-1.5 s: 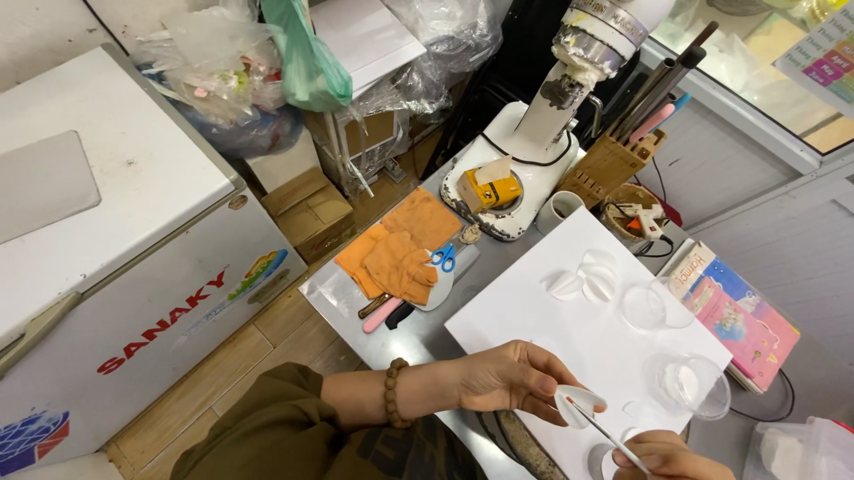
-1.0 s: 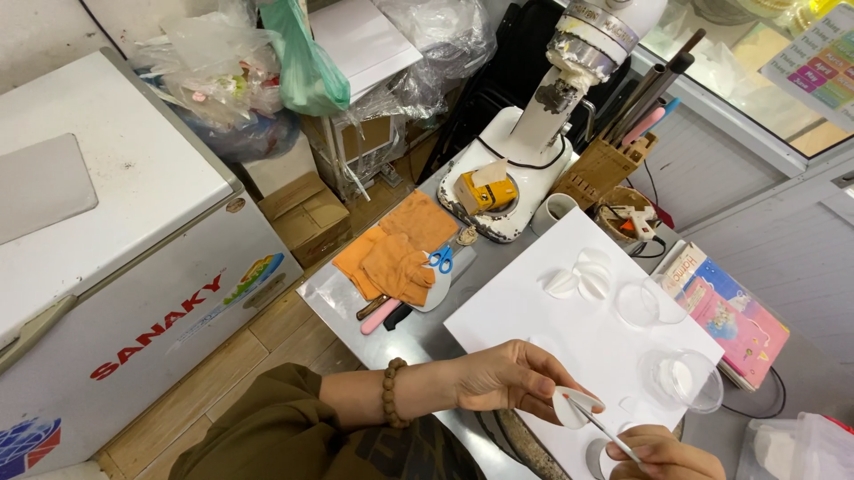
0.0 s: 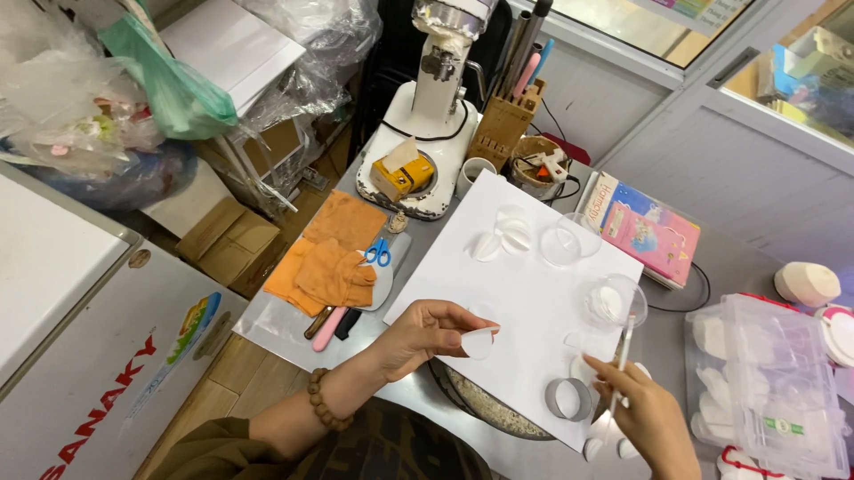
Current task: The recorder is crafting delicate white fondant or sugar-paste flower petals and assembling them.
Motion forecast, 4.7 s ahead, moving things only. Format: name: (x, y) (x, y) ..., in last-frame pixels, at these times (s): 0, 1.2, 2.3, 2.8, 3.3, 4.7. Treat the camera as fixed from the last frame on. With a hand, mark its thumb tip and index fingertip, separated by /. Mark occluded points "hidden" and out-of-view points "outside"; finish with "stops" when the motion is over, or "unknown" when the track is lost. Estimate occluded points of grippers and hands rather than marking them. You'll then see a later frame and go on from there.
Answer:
thin white paintbrush: (622, 363) (606, 432) (595, 412) (597, 412) (598, 415) (557, 367)
white layered petal piece: (478, 344) (531, 366) (533, 364) (530, 365) (526, 366) (504, 366)
left hand: (462, 336)/(479, 325) (503, 375)/(519, 350) (504, 374)/(515, 361) (505, 366)/(516, 359) (503, 373)/(515, 361) (491, 363)/(474, 353)
right hand: (598, 388)/(588, 357) (550, 407)/(551, 387) (531, 386)/(538, 379) (531, 385)/(538, 377) (528, 388)/(534, 380) (522, 369)/(522, 346)

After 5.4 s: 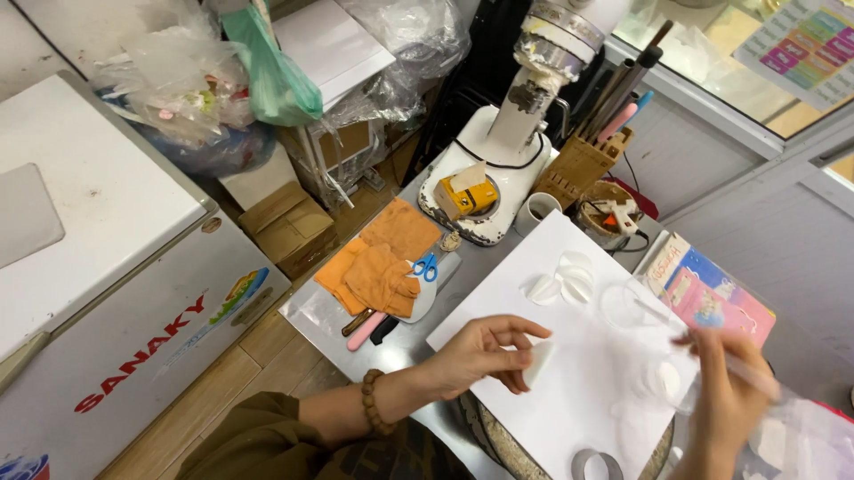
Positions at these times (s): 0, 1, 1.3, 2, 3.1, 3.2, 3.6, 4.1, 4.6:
thin white paintbrush: (707, 349) (590, 445) (594, 445) (602, 444) (591, 452) (591, 453) (593, 453) (597, 454) (578, 447)
white layered petal piece: (536, 361) (561, 402) (555, 419) hidden (561, 413) (561, 413) (566, 408) (564, 419) (537, 422)
left hand: (527, 356)/(543, 339) (548, 392)/(577, 380) (551, 405)/(577, 397) (530, 365)/(542, 347) (558, 400)/(553, 401) (558, 400)/(554, 401) (557, 415)/(562, 404) (559, 419)/(563, 404) (559, 415)/(552, 404)
right hand: (703, 337)/(692, 340) (605, 473)/(601, 453) unknown

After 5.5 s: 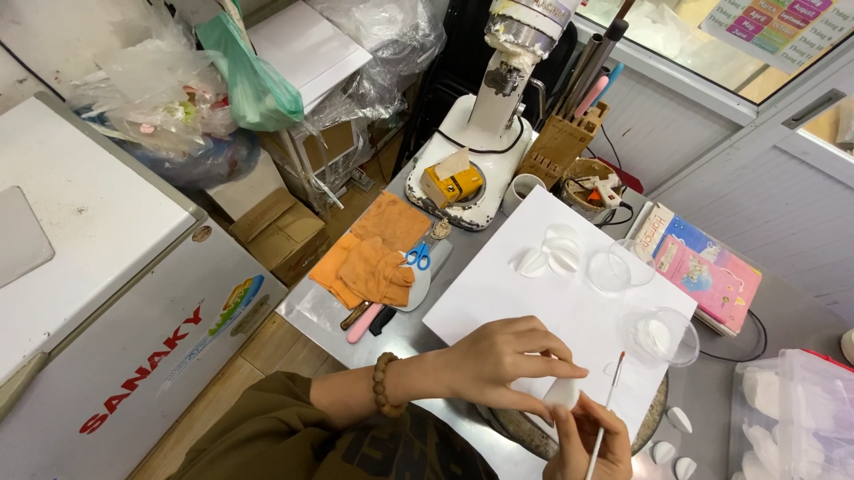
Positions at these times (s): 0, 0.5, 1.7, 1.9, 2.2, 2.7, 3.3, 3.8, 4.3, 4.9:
thin white paintbrush: (604, 416) (594, 412) hidden hidden hidden hidden (611, 419) (601, 413) (590, 393) (610, 412)
white layered petal piece: (562, 396) (559, 400) hidden hidden hidden hidden (570, 398) (570, 403) (577, 408) (579, 445)
white sugar petal: (532, 263) (532, 263) (532, 263) (531, 262) (530, 260) (558, 383) (578, 394) hidden hidden hidden
left hand: (548, 418)/(580, 373) (540, 431)/(579, 380) (532, 289)/(544, 252) (527, 284)/(540, 250) (521, 280)/(534, 269) (553, 377)/(559, 374) (565, 381)/(581, 379) (562, 381)/(582, 373) (561, 384)/(582, 375) (544, 455)/(558, 441)
right hand: (563, 410)/(581, 402) (562, 418)/(580, 420) unknown

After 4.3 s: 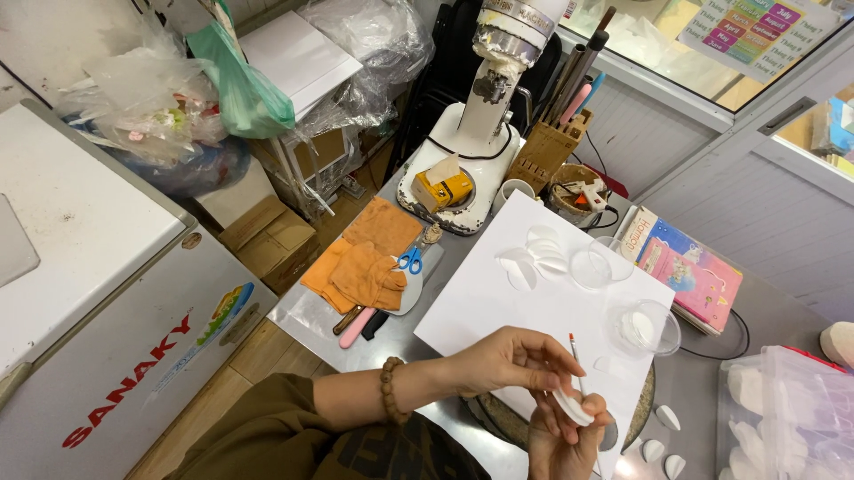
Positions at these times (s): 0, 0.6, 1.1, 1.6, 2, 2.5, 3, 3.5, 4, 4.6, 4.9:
thin white paintbrush: (583, 393) (603, 411) (613, 413) (606, 448) (607, 442) (620, 455) (596, 428) (588, 409) (640, 255) (610, 372) (583, 368)
white layered petal piece: (571, 407) (574, 443) (568, 428) (569, 425) (574, 421) (569, 417) (565, 403) (554, 384) (528, 341) (546, 336) (553, 348)
left hand: (556, 382)/(576, 373) (540, 451)/(554, 436) (543, 451)/(550, 420) (539, 432)/(557, 413) (542, 433)/(561, 413) (540, 425)/(557, 406) (541, 407)/(564, 395) (532, 388)/(555, 375) (511, 332)/(527, 327) (518, 315)/(539, 326) (529, 327)/(546, 333)
right hand: (605, 422)/(583, 418) (609, 435)/(597, 418) (611, 431)/(593, 423) (553, 429)/(575, 429) (553, 433)/(576, 423) (538, 424)/(577, 427) (548, 415)/(561, 402) (548, 403)/(561, 384) (629, 250)/(633, 248) (628, 391)/(625, 372) (623, 393)/(599, 364)

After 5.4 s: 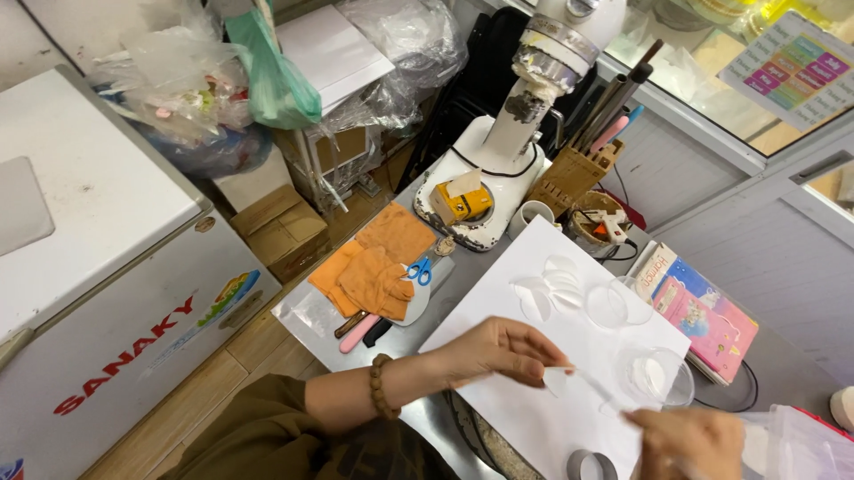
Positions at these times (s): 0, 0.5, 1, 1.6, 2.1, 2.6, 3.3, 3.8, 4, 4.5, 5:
thin white paintbrush: (627, 417) (657, 315) (638, 425) (637, 430) (591, 464) (580, 433) (590, 432) (585, 428) stops
white layered petal piece: (555, 380) (540, 371) (550, 386) (554, 391) (553, 453) (551, 443) (560, 419) (552, 396) stops
white sugar petal: (534, 301) (534, 301) (534, 301) (534, 301) (534, 301) hidden hidden (553, 376) (557, 380) (560, 384) hidden
left hand: (541, 369)/(558, 358) (524, 401)/(571, 334) (535, 415)/(600, 341) (539, 420)/(606, 346) (528, 472)/(576, 402) (545, 324)/(556, 313) (532, 318)/(525, 309) (550, 372)/(532, 368) (552, 381)/(537, 378) (551, 388)/(536, 384) (552, 398)/(556, 384)
right hand: (633, 417)/(630, 412) (659, 308)/(657, 313) (623, 403)/(612, 393) (630, 415)/(611, 402) (577, 457)/(563, 444) (563, 450)/(563, 451) (574, 430)/(572, 428) (567, 408)/(563, 406) stops

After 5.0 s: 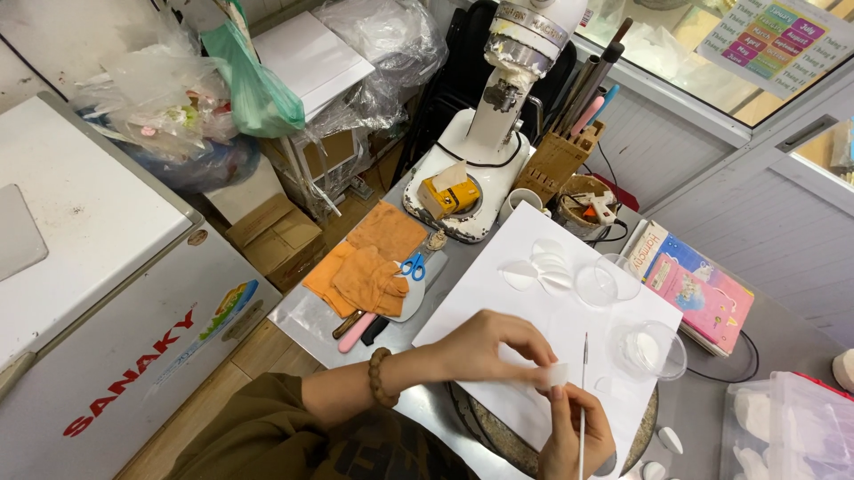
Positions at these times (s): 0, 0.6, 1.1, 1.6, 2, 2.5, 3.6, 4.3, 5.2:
thin white paintbrush: (583, 407) (584, 404) (586, 409) (590, 404) (591, 400) (593, 404) (591, 406) (562, 375) (591, 416)
white layered petal piece: (551, 376) (541, 391) (543, 396) (545, 385) (548, 383) (554, 381) (554, 385) (559, 418) (555, 421)
white sugar petal: (516, 273) (516, 273) (529, 313) (543, 355) (559, 373) (560, 378) (558, 385) (558, 419) (553, 421)
left hand: (542, 380)/(546, 366) (528, 391)/(532, 349) (524, 302)/(525, 278) (536, 340)/(538, 331) (538, 366)/(543, 355) (537, 374)/(537, 358) (535, 376)/(550, 360) (531, 406)/(537, 409) (523, 439)/(542, 412)
right hand: (558, 390)/(562, 385) (540, 394)/(552, 388) (564, 389)/(567, 385) (556, 387)/(572, 368) (567, 389)/(569, 385) (566, 396)/(571, 389) (557, 393)/(566, 387) (611, 422)/(577, 400) (562, 432)/(571, 423)

